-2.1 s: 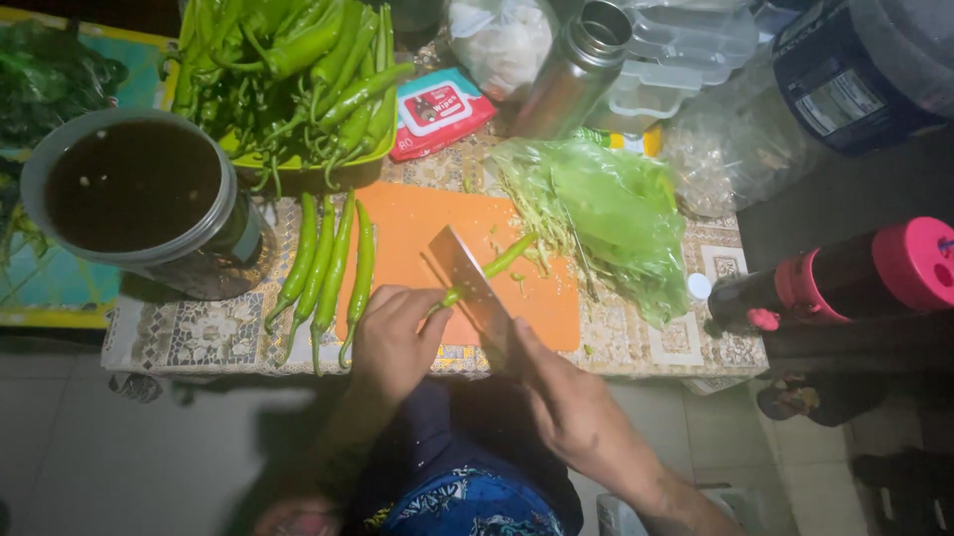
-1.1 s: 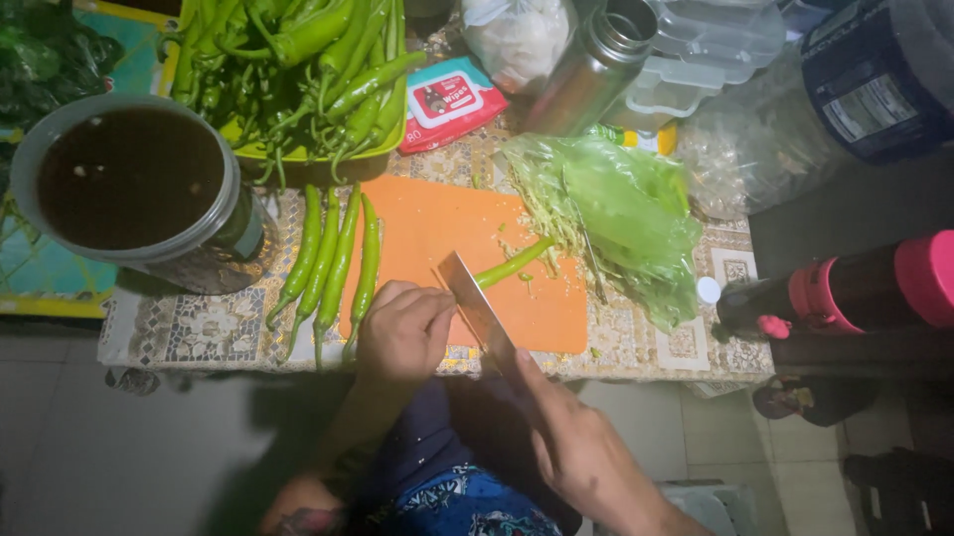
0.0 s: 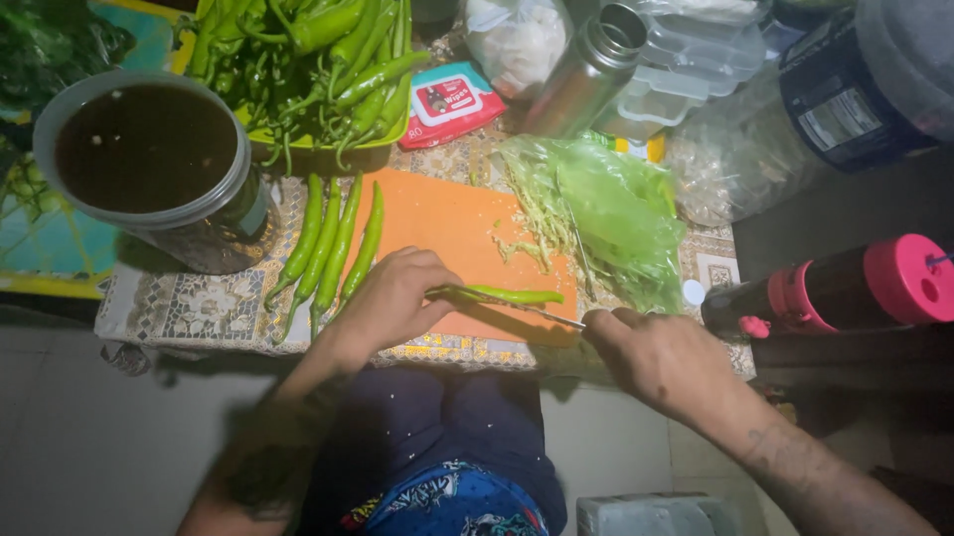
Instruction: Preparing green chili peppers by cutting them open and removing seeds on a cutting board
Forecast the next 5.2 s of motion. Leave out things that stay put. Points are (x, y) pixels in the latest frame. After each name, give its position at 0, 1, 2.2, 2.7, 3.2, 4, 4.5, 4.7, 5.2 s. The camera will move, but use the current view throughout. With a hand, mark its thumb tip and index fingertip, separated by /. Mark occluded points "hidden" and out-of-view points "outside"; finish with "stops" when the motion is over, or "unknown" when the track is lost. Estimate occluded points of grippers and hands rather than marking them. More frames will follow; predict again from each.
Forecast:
steel cleaver knife: (555, 319) (505, 264) (532, 266) (556, 289) (579, 292) (611, 301) (629, 311) (630, 313) (638, 321)
long green chili pepper: (499, 295) (490, 301) (492, 309) (491, 314) (500, 316) (510, 314) (509, 315) (507, 313) (499, 313)
left hand: (460, 298)/(465, 288) (458, 300)/(461, 289) (472, 314)/(475, 298) (471, 320)/(471, 303) (470, 316)/(474, 307) (479, 307)/(497, 310) (469, 305)/(489, 312) stops
right hand: (611, 343)/(604, 339) (608, 307)/(600, 310) (597, 313)/(587, 316) (617, 330)/(613, 334) (623, 332)/(619, 332) (637, 344)/(632, 342) (655, 354)/(641, 344) (659, 356)/(655, 350) (658, 364)/(658, 360)

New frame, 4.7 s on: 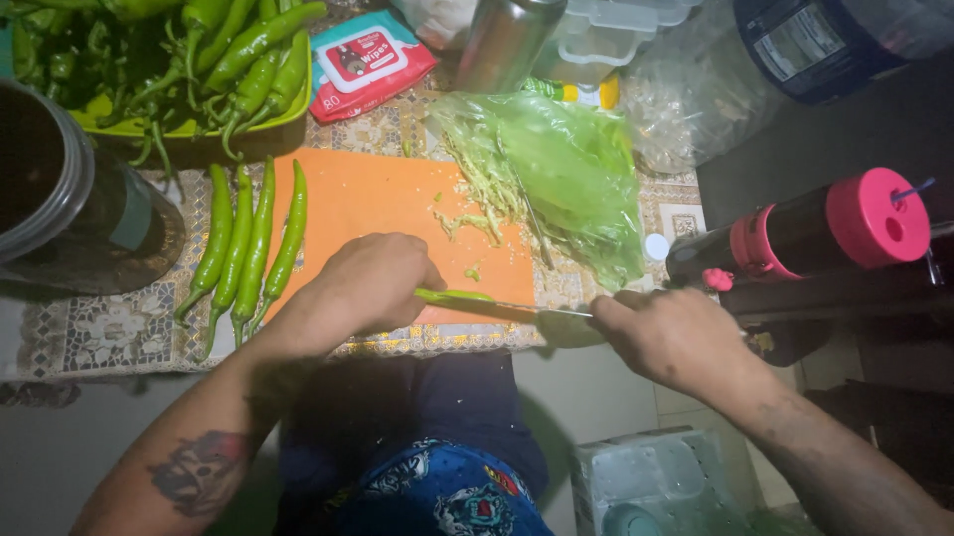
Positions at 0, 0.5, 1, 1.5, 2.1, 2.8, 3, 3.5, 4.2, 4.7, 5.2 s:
steel cleaver knife: (558, 311) (577, 313) (610, 324) (584, 293) (570, 286) stops
long green chili pepper: (456, 298) (447, 298) (427, 294) (419, 293) (424, 282) (424, 278) (417, 272) (376, 281) (409, 276) (405, 261) (409, 265)
small metal spoon: (529, 216) (529, 216) (529, 216) (529, 216) (531, 241) (533, 273) (547, 269) (491, 266) (434, 292) (427, 289) (424, 282)
left hand: (412, 294)/(440, 298) (413, 295)/(439, 297) (407, 301)/(425, 289) (397, 307)/(402, 297) (400, 309)/(404, 292) (395, 309)/(404, 288) (397, 320)/(396, 278) (325, 309)/(341, 300) (361, 300)/(366, 305) (359, 300)/(363, 306) (358, 304)/(373, 303)
right hand: (618, 327)/(615, 321) (620, 333)/(620, 329) (642, 338)/(644, 335) (577, 309)/(577, 275) (541, 237)/(544, 234) (568, 298)/(563, 287) (573, 297)/(565, 280) (548, 292)/(530, 261) (482, 314)/(462, 297) (476, 301)/(462, 299) (472, 285)/(444, 284)

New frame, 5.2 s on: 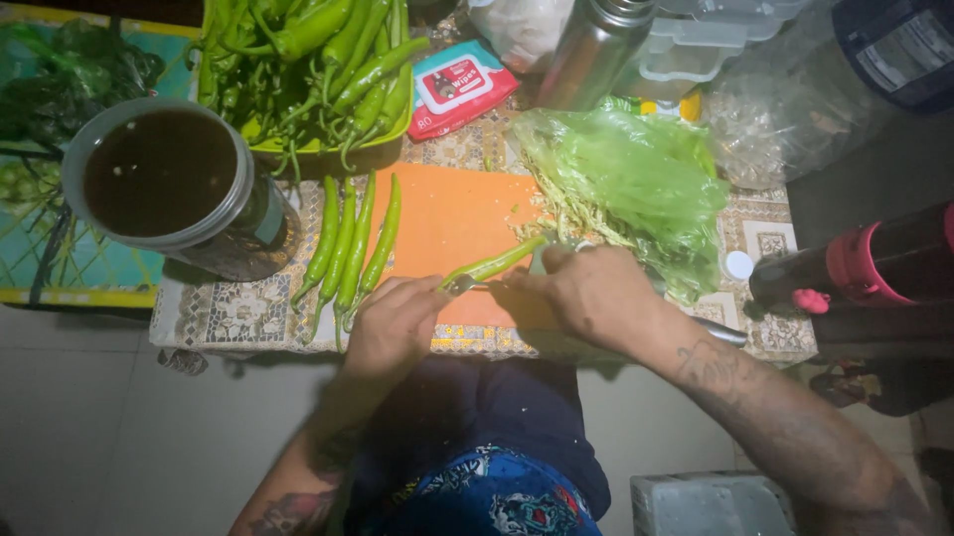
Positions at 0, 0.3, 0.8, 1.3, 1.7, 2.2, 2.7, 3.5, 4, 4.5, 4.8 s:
small metal spoon: (501, 283) (498, 282) (502, 283) (505, 285) (504, 286) (506, 288) (506, 282) (510, 278) (533, 263) (523, 234) (526, 222)
left hand: (438, 302)/(452, 302) (452, 302)/(460, 296) (448, 301)/(458, 300) (448, 297)/(454, 301) (449, 297)/(456, 300) (450, 297)/(454, 301) (458, 301)/(461, 294) (458, 296)/(456, 298) (457, 297)/(450, 304) (471, 308)/(463, 300) (468, 307)/(457, 304)
right hand: (546, 289)/(519, 287) (546, 283)/(517, 280) (543, 291)/(520, 278) (545, 297)/(517, 280) (543, 296)/(511, 279) (545, 301)/(521, 284) (559, 299)/(525, 280) (561, 294)/(525, 271) (586, 273)/(565, 262) (480, 265)/(492, 257) (492, 241)/(505, 246)

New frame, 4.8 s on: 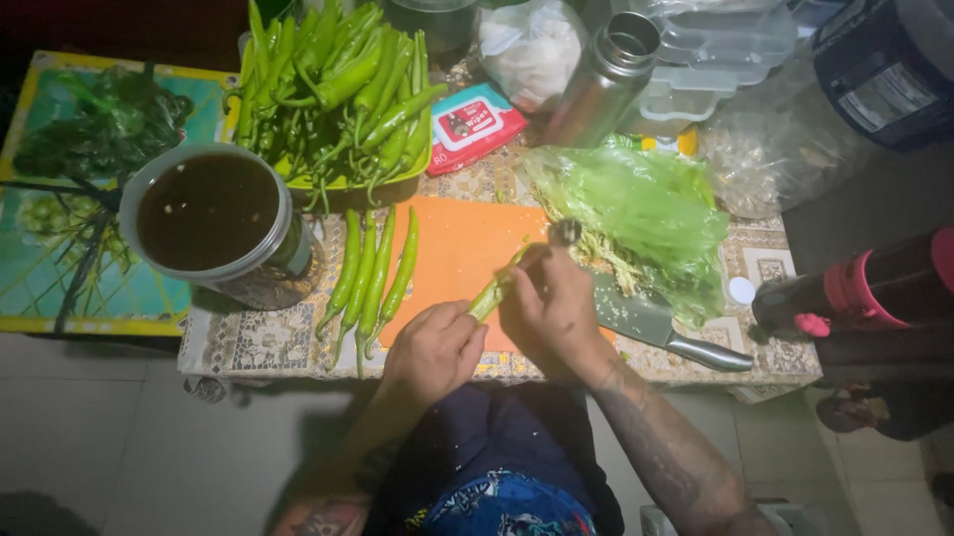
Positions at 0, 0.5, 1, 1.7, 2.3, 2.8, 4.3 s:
long green chili pepper: (490, 293) (492, 297) (491, 302) (487, 302) (486, 301) (481, 314) (490, 305)
small metal spoon: (541, 250) (554, 248) (553, 255) (530, 286) (541, 271) (540, 305) (585, 274)
left hand: (486, 331)/(475, 329) (479, 332)/(473, 331) (473, 338)/(462, 343) (460, 352)/(457, 362) (475, 341)/(467, 348) (467, 356)/(460, 361) (456, 349)/(457, 374)
right hand: (509, 268)/(522, 273) (513, 270)/(532, 279) (512, 276)/(520, 274) (496, 307)/(502, 301) (499, 287)/(514, 296) (500, 309)/(495, 315) (545, 268)/(553, 265)

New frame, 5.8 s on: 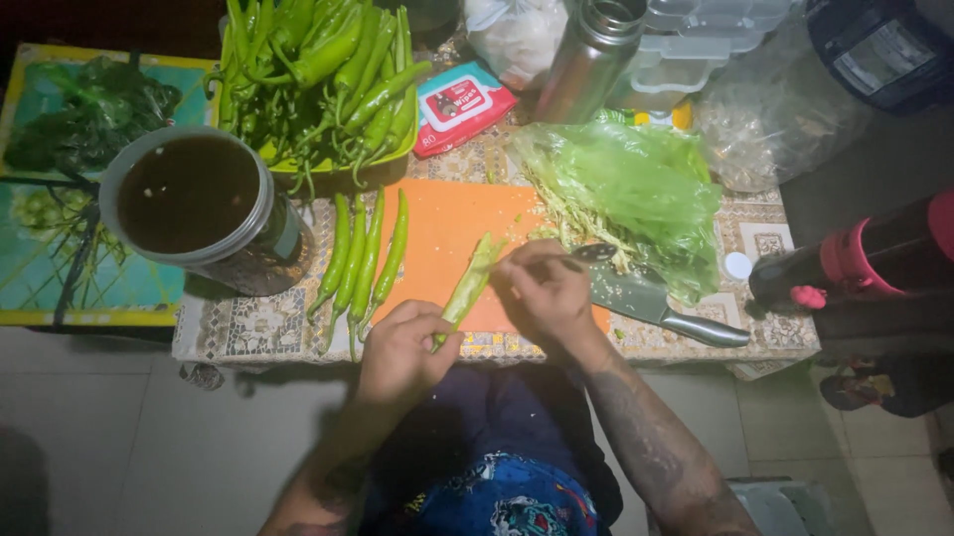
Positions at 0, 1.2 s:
long green chili pepper: (468, 287) (451, 299)
small metal spoon: (558, 258) (510, 270)
left hand: (462, 336)/(451, 336) (414, 349)/(413, 359)
right hand: (497, 269)/(503, 265) (550, 314)/(529, 286)

